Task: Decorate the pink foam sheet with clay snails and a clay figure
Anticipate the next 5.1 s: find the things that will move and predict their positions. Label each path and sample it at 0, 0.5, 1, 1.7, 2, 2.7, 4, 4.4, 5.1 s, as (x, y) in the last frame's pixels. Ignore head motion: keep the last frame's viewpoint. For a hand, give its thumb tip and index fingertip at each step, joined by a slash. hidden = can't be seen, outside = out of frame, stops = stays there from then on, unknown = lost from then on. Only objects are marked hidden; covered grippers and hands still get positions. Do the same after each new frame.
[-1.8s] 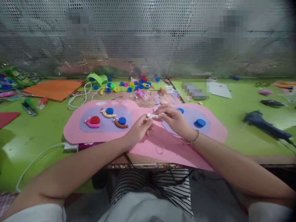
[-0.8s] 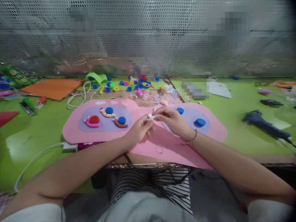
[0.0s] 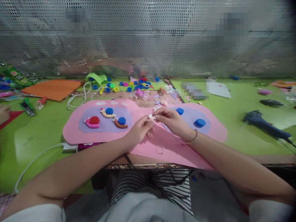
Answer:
pale pink clay snail body with white eyes: (151, 120) (152, 121) (151, 120) (151, 120) (152, 120) (151, 126) (150, 121) (150, 126) hidden
plastic bag of purple clay: (140, 94) (140, 94) (140, 94) (140, 94) (140, 94) (140, 94) (151, 110) (155, 116) (147, 120)
left hand: (154, 120)/(156, 121) (155, 121)/(157, 120) (154, 120)/(156, 121) (154, 120)/(157, 120) (154, 121)/(156, 124) (153, 132)/(153, 116) (149, 121)/(137, 104) (151, 120)/(149, 118) (156, 123)/(153, 115)
right hand: (156, 117)/(154, 116) (156, 117)/(151, 115) (156, 118)/(151, 115) (157, 115)/(151, 115) (164, 107)/(155, 104) (157, 122)/(155, 112) (152, 116)/(150, 111) (159, 121)/(161, 111) (162, 116)/(158, 116)

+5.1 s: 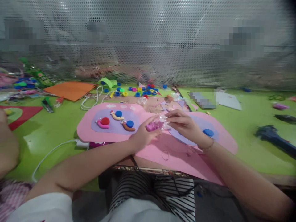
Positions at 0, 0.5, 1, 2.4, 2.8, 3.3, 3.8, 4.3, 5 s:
plastic bag of purple clay: (155, 125) (155, 127) (157, 129) (155, 125) (162, 119) (169, 111) stops
left hand: (164, 129)/(160, 121) (163, 128)/(160, 131) (167, 131)/(163, 135) unknown
right hand: (170, 122)/(165, 122) (168, 128)/(168, 132) (170, 132)/(172, 139) (165, 127)/(167, 129) (176, 119)/(177, 120) (178, 109)/(179, 112) (168, 122)/(170, 121) (167, 123)/(168, 122) (167, 123)/(166, 123)

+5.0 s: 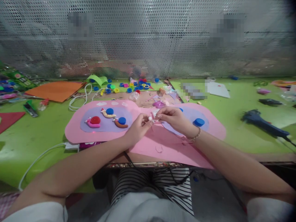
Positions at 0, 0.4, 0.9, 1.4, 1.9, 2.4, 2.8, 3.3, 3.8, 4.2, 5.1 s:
left hand: (152, 122)/(150, 120) (153, 122)/(151, 121) (154, 123)/(152, 122) (155, 123)/(152, 122) (156, 124)/(152, 123) (156, 125)/(153, 124) (157, 126)/(153, 124) (156, 125)/(153, 124) (156, 125)/(153, 123) (156, 125)/(154, 124) (154, 118)/(151, 118)
right hand: (158, 117)/(158, 117) (157, 116)/(159, 117) (154, 120)/(152, 120) (154, 119)/(152, 119) (154, 120)/(153, 119) (154, 119)/(153, 119) (153, 120)/(153, 119) (153, 119)/(153, 119) (153, 119)/(153, 119) (155, 121)/(153, 122) (158, 114)/(155, 117)

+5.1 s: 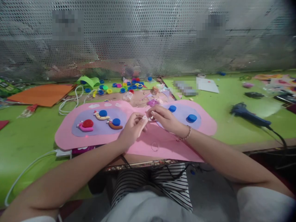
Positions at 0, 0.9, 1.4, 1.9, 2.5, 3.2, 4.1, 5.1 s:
pale pink clay snail body with white eyes: (144, 122) (144, 121) (145, 121) (147, 123) (148, 123) (147, 123) (149, 128) (149, 128)
left hand: (147, 118)/(145, 118) (146, 118)/(146, 117) (146, 119)/(148, 116) (146, 119)/(145, 116) (149, 123)/(145, 119) (149, 122)/(144, 118) (148, 130)/(149, 130) (149, 130)/(148, 130)
right hand: (152, 113)/(149, 116) (148, 122)/(148, 122) (148, 124)/(149, 122) (150, 126)/(143, 118) (148, 126)/(144, 121) (149, 126)/(145, 120) (165, 108)/(159, 108) (159, 110)/(155, 110)

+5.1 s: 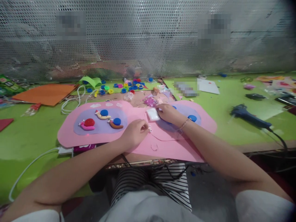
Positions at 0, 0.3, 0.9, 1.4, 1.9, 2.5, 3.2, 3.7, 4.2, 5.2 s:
pale pink clay snail body with white eyes: (149, 128) (149, 128) (149, 129) (149, 129) (149, 129) (148, 129) (149, 125) stops
left hand: (149, 130)/(148, 130) (149, 131)/(148, 130) (148, 131)/(148, 130) (148, 131)/(148, 130) (149, 131)/(148, 130) (148, 130)/(149, 129) (150, 126)/(148, 123) (149, 124)/(143, 117) stops
right hand: (159, 110)/(155, 111) (161, 111)/(155, 111) (159, 112)/(153, 110) (159, 112)/(153, 112) (159, 109)/(154, 110) (155, 107)/(156, 108) (150, 116)/(150, 114) (150, 118)/(145, 117) (151, 117)/(144, 117) (149, 118)/(149, 119)

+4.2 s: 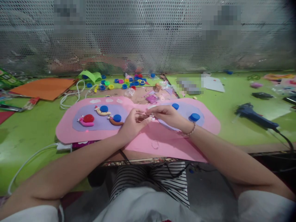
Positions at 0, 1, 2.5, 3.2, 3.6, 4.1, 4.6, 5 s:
pale pink clay snail body with white eyes: (150, 119) (150, 120) (149, 121) (151, 120) (151, 121) (152, 121) (150, 124) (146, 124)
left hand: (150, 120)/(144, 113) (151, 121)/(145, 114) (150, 122)/(146, 116) (152, 122)/(148, 120) (152, 123)/(148, 120) (152, 123)/(148, 120) (154, 124)/(147, 119) (150, 119)/(146, 117)
right hand: (152, 115)/(146, 114) (150, 115)/(150, 117) (151, 116)/(150, 117) (150, 117)/(150, 118) (150, 118)/(151, 118) (152, 116)/(150, 119) (151, 121)/(149, 121) (152, 120)/(144, 115)

